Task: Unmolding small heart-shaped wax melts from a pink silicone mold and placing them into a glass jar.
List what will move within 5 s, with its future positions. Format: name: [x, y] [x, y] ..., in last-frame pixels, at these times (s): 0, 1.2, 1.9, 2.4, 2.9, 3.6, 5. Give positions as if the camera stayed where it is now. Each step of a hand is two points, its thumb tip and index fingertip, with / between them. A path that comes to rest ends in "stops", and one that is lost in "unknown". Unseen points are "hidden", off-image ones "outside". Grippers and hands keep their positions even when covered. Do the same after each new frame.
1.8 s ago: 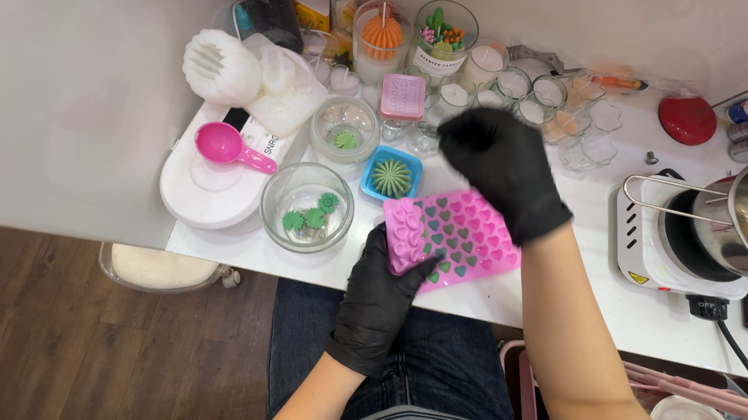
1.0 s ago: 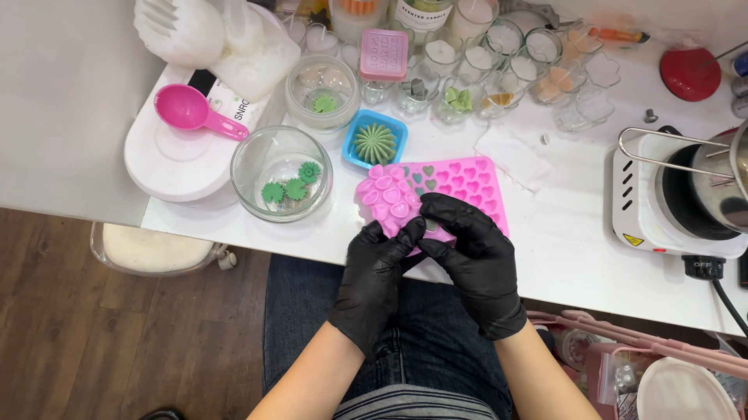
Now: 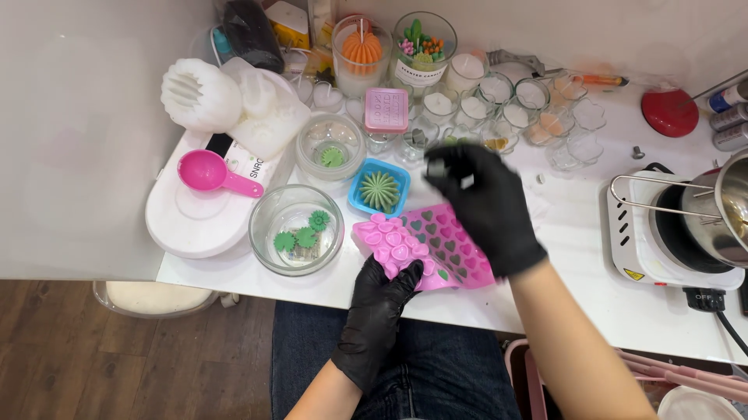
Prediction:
pink silicone heart mold: [427, 247] [434, 250] [434, 262] [428, 266] [431, 263] [418, 248] [435, 246]
small pink square mold: [386, 110] [462, 126] [459, 132] stops
teal wax heart: hidden hidden hidden [428, 234] [412, 142] [385, 133] [385, 133]
green wax heart: hidden hidden hidden hidden hidden [417, 232] [588, 145]
left hand: [420, 271]/[414, 246] [404, 259]/[395, 242] [415, 244]/[394, 232] [407, 245]/[399, 233] [427, 254]/[405, 234] [409, 240]/[395, 224] [406, 249]/[395, 229]
right hand: [427, 180]/[431, 158] [474, 116]/[477, 105] [435, 248]/[428, 220] [424, 250]/[428, 217] [405, 152]/[409, 122] [428, 244]/[442, 207] [579, 149]/[593, 141]

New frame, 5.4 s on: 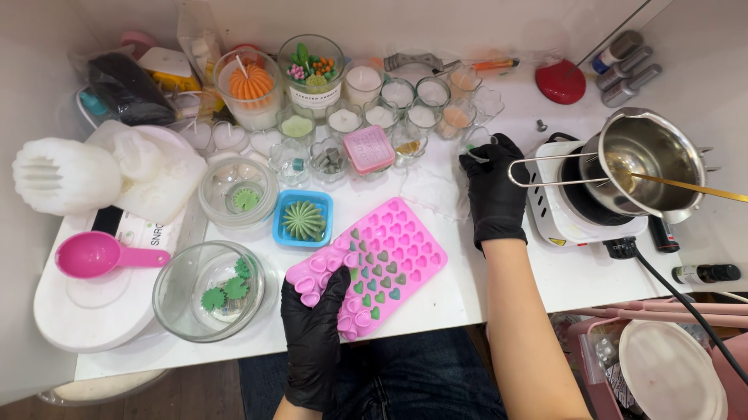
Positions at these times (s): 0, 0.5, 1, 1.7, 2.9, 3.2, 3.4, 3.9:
pink silicone heart mold: [368, 266] [377, 275] [363, 274] [373, 281] [373, 259] [374, 277] [373, 277] [370, 266]
flower-shaped glass cup: [477, 145] [431, 166] stops
green wax heart: [480, 160] [423, 166] [423, 166] hidden hidden hidden hidden hidden
green wax heart: hidden hidden [369, 282] [427, 161] hidden hidden hidden hidden
green wax heart: hidden hidden hidden hidden [391, 271] [440, 172] [432, 163] hidden
left hand: [342, 278]/[328, 262] [356, 291]/[338, 271] [355, 291]/[348, 269] [354, 302]/[329, 282] [368, 282]/[357, 258] [369, 300]/[348, 278] [368, 309]/[356, 281] [374, 303]/[365, 273]
right hand: [465, 159]/[476, 153] [420, 203]/[432, 166] [355, 300]/[361, 252] [427, 177]/[444, 146] [388, 286]/[385, 249] [432, 187]/[439, 165] [437, 174]/[446, 143] [387, 324]/[384, 267]

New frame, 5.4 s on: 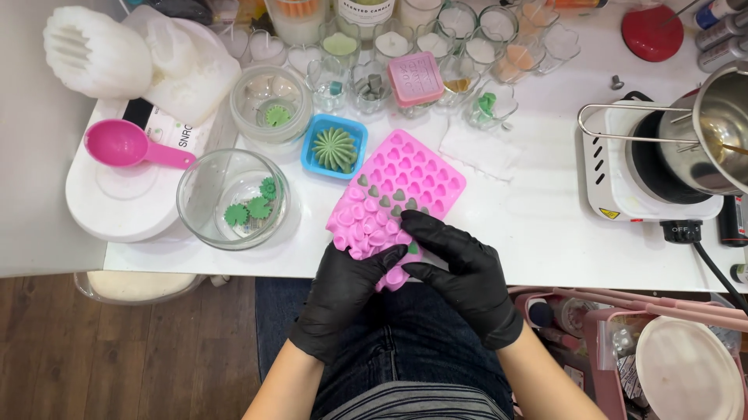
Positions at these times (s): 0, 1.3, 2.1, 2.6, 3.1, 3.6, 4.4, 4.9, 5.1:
pink silicone heart mold: [394, 204] [396, 205] [404, 210] [397, 200] [395, 203] [403, 202] [388, 204] [374, 212] [363, 210]
green wax heart: [413, 247] [437, 233] [491, 114] hidden hidden hidden hidden hidden hidden
green wax heart: hidden hidden hidden hidden [432, 234] [455, 216] hidden hidden hidden
teal wax heart: hidden hidden [428, 241] [427, 232] [416, 219] [422, 218] [411, 221] [416, 230] [404, 219]
left hand: [399, 251]/[396, 223] [413, 258]/[417, 242] [423, 266]/[405, 217] [411, 233]/[399, 204] [417, 233]/[402, 202] [421, 236]/[412, 206] [397, 225]/[388, 201] [398, 234]/[388, 207] [390, 230]/[381, 207]
right hand: [409, 272]/[407, 225] [432, 241]/[426, 213] [486, 127]/[504, 92] [433, 245]/[437, 201] [423, 250]/[425, 216] [447, 226]/[442, 201] [402, 244]/[417, 186] [403, 242]/[406, 202] [400, 233]/[395, 200]

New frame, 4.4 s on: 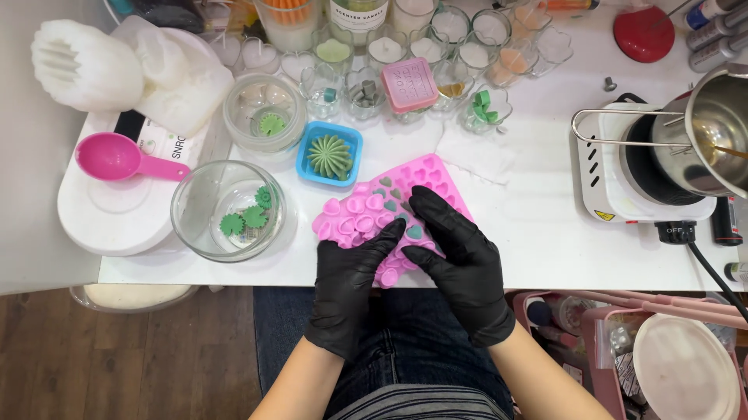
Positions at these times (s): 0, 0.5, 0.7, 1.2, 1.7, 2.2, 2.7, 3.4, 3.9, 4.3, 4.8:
pink silicone heart mold: [392, 216] [377, 223] [367, 222] [387, 229] [361, 227] [365, 224] [360, 225] [366, 219] [364, 217] [374, 223] [357, 222]
teal wax heart: [415, 232] [420, 241] [409, 231] [317, 95] hidden hidden hidden hidden hidden hidden hidden
teal wax heart: hidden hidden hidden hidden [389, 225] [386, 227] [351, 196] hidden hidden hidden hidden
teal wax heart: hidden hidden hidden hidden [380, 208] [373, 205] [376, 204] [380, 203] [395, 197] [358, 118] hidden
teal wax heart: hidden hidden hidden hidden [371, 193] [367, 190] [369, 188] [372, 185] [380, 180] [374, 183] [367, 186]
left hand: [401, 237]/[391, 212] [402, 245]/[391, 217] [394, 242]/[385, 217] [367, 233]/[347, 220] [374, 226]/[369, 205] [365, 215]/[363, 185] [344, 211]/[354, 193] [364, 222]/[357, 198] [366, 218]/[367, 192] [361, 217]/[359, 184] [362, 219]/[355, 195]
right hand: [407, 256]/[420, 197] [408, 253]/[410, 213] [404, 245]/[398, 212] [344, 110]/[348, 45] [376, 236]/[388, 182] [377, 238]/[380, 201] [348, 209]/[348, 168] [374, 220]/[380, 177] [387, 209]/[390, 170] [351, 136]/[348, 104] [375, 199]/[369, 157]

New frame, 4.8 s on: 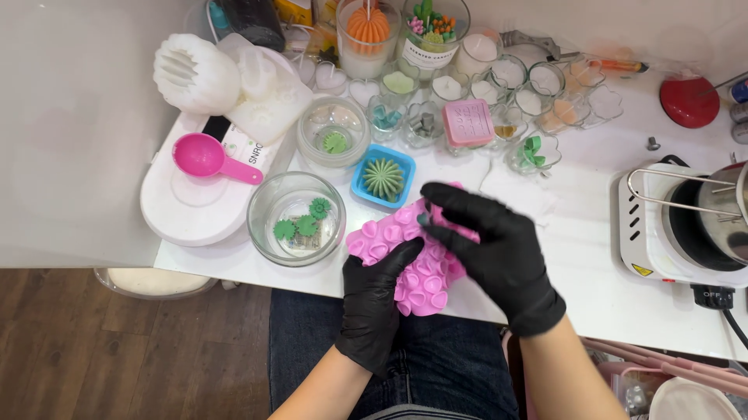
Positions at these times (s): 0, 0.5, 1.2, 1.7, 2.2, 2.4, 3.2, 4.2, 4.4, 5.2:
pink silicone heart mold: [409, 251] [417, 257] [415, 264] [406, 282] [421, 285] [420, 286] [425, 287] [430, 264] [429, 264] [424, 270]
teal wax heart: [423, 218] [453, 233] hidden hidden hidden hidden hidden hidden hidden hidden
gray wax heart: hidden hidden hidden hidden [415, 277] [411, 267] [432, 259] [474, 200] [475, 193] hidden
left hand: [416, 249]/[409, 225] [427, 262]/[428, 241] [400, 280]/[393, 239] [354, 263]/[380, 258] [401, 277]/[394, 279] [399, 274]/[399, 272] [413, 258]/[404, 256] [404, 240]/[399, 220] [405, 239]/[396, 217] [411, 249]/[392, 254]
right hand: [430, 232]/[431, 193] [440, 247]/[444, 211] [426, 149]/[420, 103] [445, 263]/[442, 234] [432, 268]/[419, 243] [425, 273]/[417, 240] [425, 273]/[427, 246] [492, 199]/[461, 188] [490, 191]/[462, 182] [448, 254]/[449, 224]

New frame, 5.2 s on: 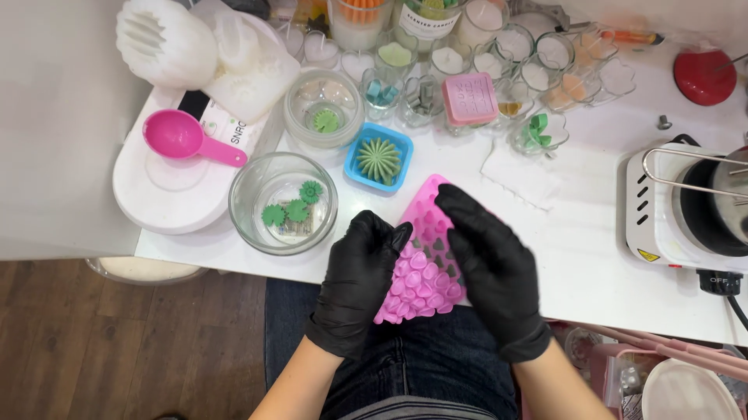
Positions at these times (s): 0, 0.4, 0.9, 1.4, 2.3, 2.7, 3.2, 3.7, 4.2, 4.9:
gray wax heart: hidden [428, 245] [448, 241] [435, 102] hidden hidden hidden hidden hidden hidden
gray wax heart: hidden hidden hidden hidden [448, 252] [478, 241] [501, 190] hidden hidden hidden
gray wax heart: hidden hidden hidden hidden hidden hidden hidden hidden [437, 257] [470, 216]
left hand: [409, 234]/[389, 240] [407, 237]/[397, 240] [408, 238]/[398, 256] [419, 251]/[401, 241] [421, 242]/[407, 233] [422, 242]/[406, 234] [417, 246]/[409, 223] [412, 236]/[397, 234] [424, 248]/[399, 232] [421, 251]/[405, 233]
right hand: [449, 241]/[450, 209] [420, 262]/[435, 215] [436, 253]/[442, 221] [439, 124]/[447, 83] [430, 267]/[442, 225] [468, 247]/[460, 222] [518, 188]/[474, 173] [454, 131]/[464, 86] [430, 278]/[444, 235] [452, 231]/[461, 195]

